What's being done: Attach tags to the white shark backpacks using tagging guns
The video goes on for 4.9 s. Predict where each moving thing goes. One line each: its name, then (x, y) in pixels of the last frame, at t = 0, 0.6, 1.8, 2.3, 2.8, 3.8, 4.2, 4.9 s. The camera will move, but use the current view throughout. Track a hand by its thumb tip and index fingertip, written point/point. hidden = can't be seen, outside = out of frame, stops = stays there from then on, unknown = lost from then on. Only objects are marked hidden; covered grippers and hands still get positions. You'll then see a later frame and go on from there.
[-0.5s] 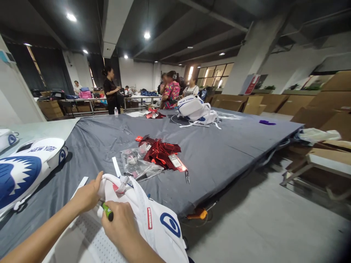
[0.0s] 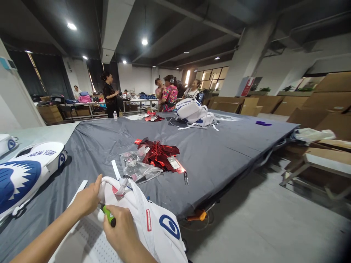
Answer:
green-handled awl tool: (109, 215) (108, 215) (113, 215) (107, 212) (113, 211) (111, 211) (162, 184) (148, 183)
white shark backpack: (132, 228) (131, 230) (128, 231) (129, 229) (118, 254) (115, 252) (113, 244) (115, 216)
left hand: (95, 197)/(100, 175) (95, 197)/(100, 176) (97, 198)/(101, 176) (94, 197)/(100, 176) (97, 197)/(102, 175) (98, 197)/(102, 176) (101, 190)/(100, 178) (102, 189)/(102, 181)
right hand: (107, 219)/(102, 210) (108, 218)/(103, 213) (112, 219)/(108, 210) (103, 214)/(101, 208) (110, 216)/(104, 210) (104, 214)/(101, 209) (157, 182)/(152, 180) (141, 182)/(144, 181)

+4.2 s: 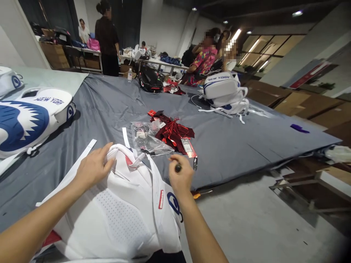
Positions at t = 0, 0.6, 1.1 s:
green-handled awl tool: (178, 167) (158, 159) (148, 155)
white shark backpack: (121, 208) (124, 184) (123, 185)
right hand: (173, 164)/(167, 160) (149, 155)/(152, 155) (145, 156)/(145, 152)

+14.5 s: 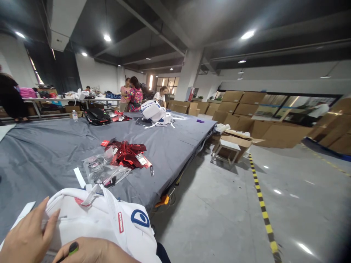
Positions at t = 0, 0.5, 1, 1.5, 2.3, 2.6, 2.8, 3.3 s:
green-handled awl tool: hidden hidden (72, 251) (71, 253) (72, 261) stops

